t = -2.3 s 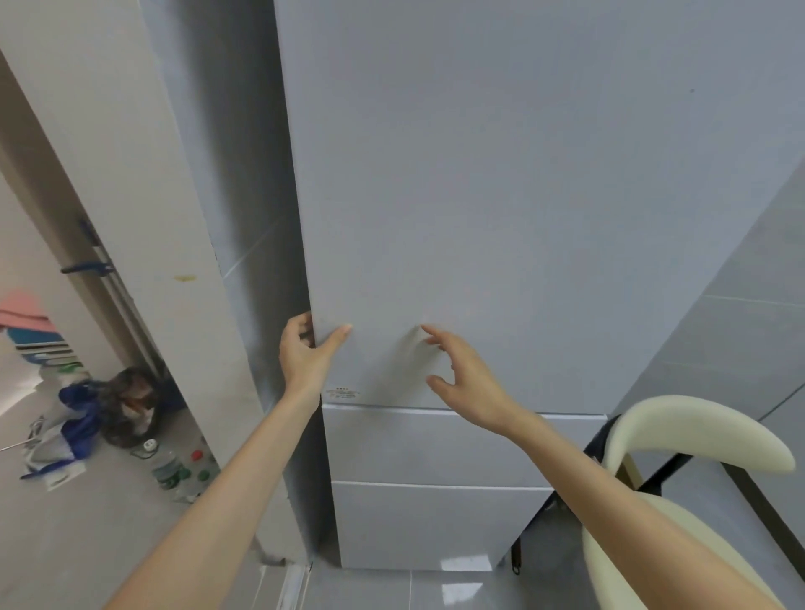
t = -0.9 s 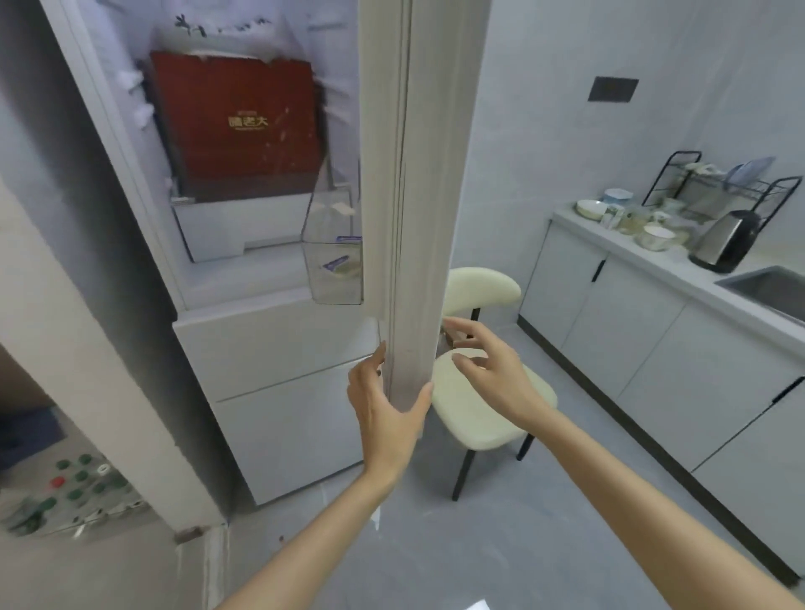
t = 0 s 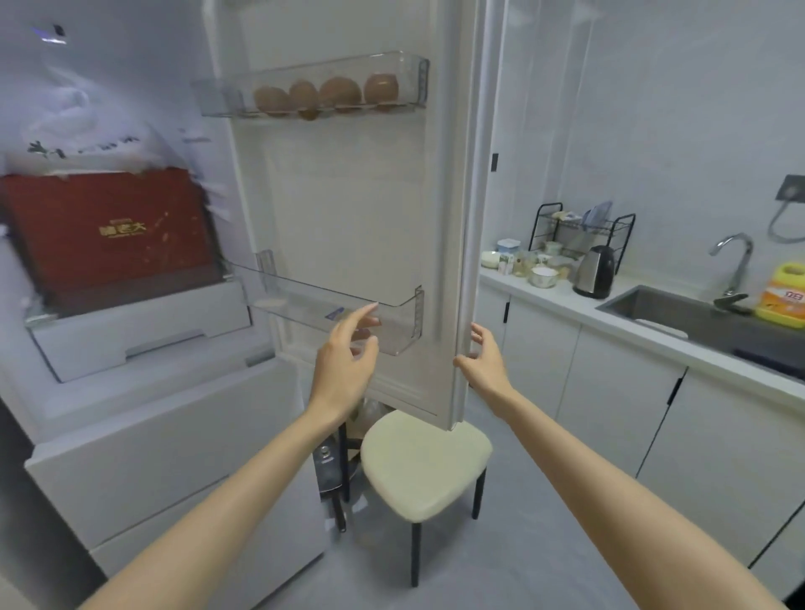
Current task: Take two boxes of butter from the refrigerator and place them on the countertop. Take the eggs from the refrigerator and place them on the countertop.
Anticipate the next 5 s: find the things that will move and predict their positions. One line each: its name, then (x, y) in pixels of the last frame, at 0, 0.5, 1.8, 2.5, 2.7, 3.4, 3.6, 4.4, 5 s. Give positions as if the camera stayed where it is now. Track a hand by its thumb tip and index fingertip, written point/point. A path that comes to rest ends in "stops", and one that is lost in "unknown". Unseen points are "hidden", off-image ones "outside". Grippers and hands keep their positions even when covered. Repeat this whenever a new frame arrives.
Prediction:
small blue and gold butter box: (340, 314) (340, 314) (377, 272) (530, 317) (683, 418) hidden hidden hidden hidden
small blue and gold butter box: hidden (372, 315) (399, 273) (594, 342) (800, 484) hidden hidden hidden hidden
left hand: (371, 337)/(380, 303) (334, 261)/(344, 248) (366, 284)/(379, 266) (518, 341)/(542, 294) (669, 450)/(708, 393) unknown
right hand: (458, 360)/(470, 325) (392, 269)/(374, 260) (386, 283)/(397, 277) (569, 359)/(585, 316) (762, 504)/(786, 441) unknown

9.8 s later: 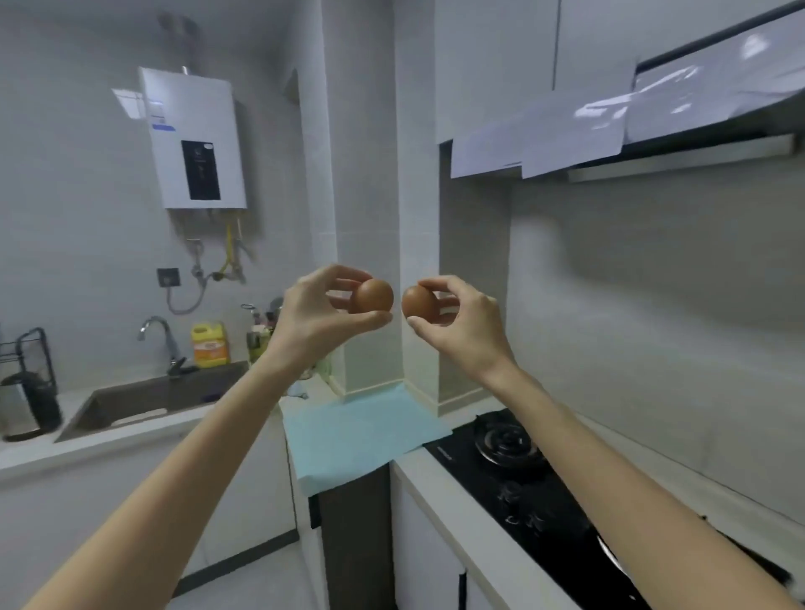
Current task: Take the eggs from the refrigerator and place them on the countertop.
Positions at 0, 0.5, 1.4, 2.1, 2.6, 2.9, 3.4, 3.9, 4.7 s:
brown egg: (372, 297) (651, 350) outside outside outside outside outside outside hidden
brown egg: (420, 302) (701, 352) outside outside outside outside outside hidden hidden
left hand: (392, 317)/(372, 282) (673, 369)/(652, 337) outside outside outside outside outside outside (522, 397)/(525, 388)
right hand: (409, 318)/(418, 282) (688, 365)/(697, 334) outside outside outside outside outside outside (550, 430)/(537, 409)

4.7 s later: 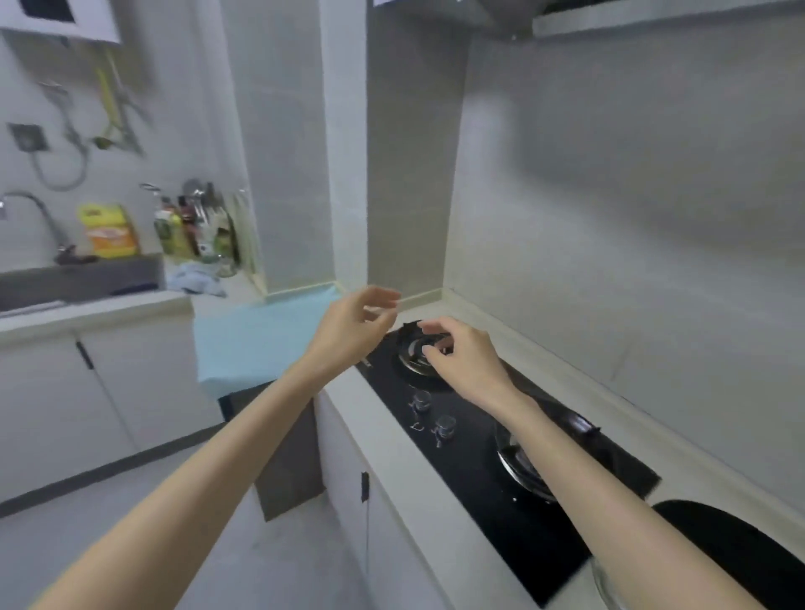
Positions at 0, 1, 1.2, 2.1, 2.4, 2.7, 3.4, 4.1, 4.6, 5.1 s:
brown egg: hidden hidden hidden hidden hidden hidden hidden outside (247, 201) (529, 293)
brown egg: hidden hidden hidden hidden hidden hidden hidden outside (344, 218) (588, 309)

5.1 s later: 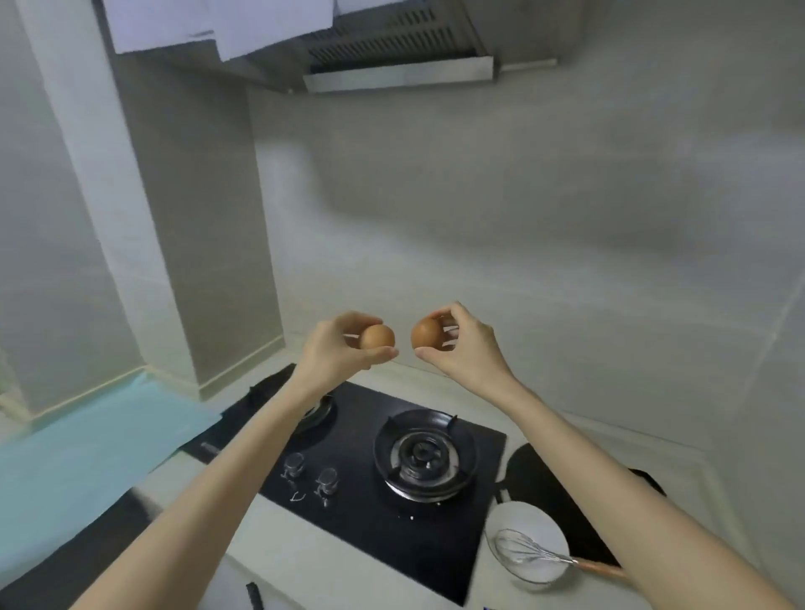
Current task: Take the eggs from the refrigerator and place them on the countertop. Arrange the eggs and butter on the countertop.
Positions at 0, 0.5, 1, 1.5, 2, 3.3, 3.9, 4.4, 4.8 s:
brown egg: (377, 340) (526, 422) (642, 489) (677, 501) (692, 520) (667, 473) hidden hidden hidden
brown egg: (428, 335) (592, 438) (730, 538) (722, 527) (710, 534) hidden hidden hidden hidden
left hand: (397, 350)/(384, 323) (544, 443)/(539, 413) (656, 518)/(652, 486) (683, 523)/(681, 498) (693, 535)/(696, 514) (577, 382)/(586, 372) (271, 322)/(278, 303) outside unknown
right hand: (415, 350)/(429, 319) (576, 450)/(596, 423) (707, 546)/(728, 524) (714, 534)/(727, 523) (713, 533)/(717, 538) (613, 398)/(609, 382) (306, 363)/(298, 343) outside outside

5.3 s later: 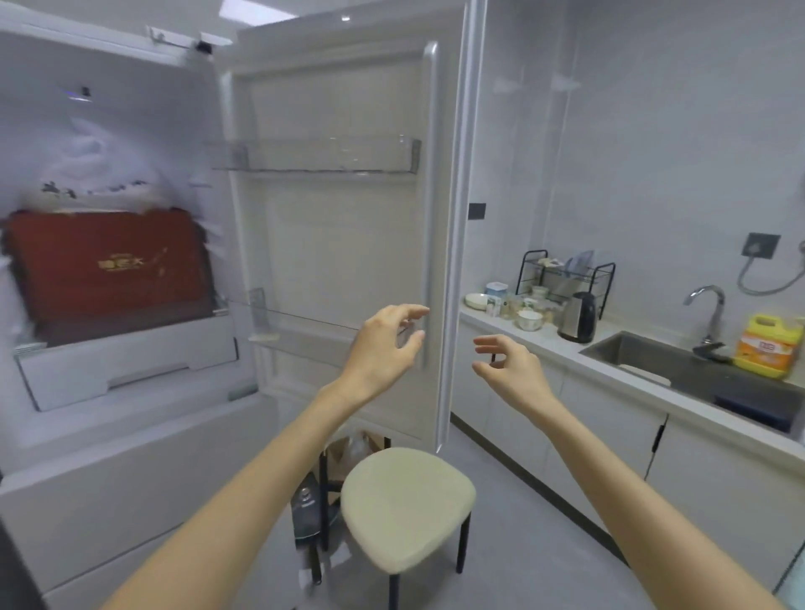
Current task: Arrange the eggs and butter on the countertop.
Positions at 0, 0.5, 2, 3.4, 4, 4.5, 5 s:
white refrigerator door: (342, 233) (362, 236) (178, 250) (100, 219) (72, 222) (72, 222) hidden
left hand: (422, 331)/(429, 310) (396, 339)/(398, 318) (168, 368)/(139, 311) (67, 341)/(44, 309) (153, 308)/(152, 283) (344, 321)/(350, 300) (650, 424)/(666, 395)
right hand: (475, 361)/(475, 338) (444, 329)/(467, 292) (250, 351)/(223, 320) (168, 329)/(139, 302) (225, 321)/(217, 295) (405, 359)/(403, 329) (747, 526)/(750, 474)

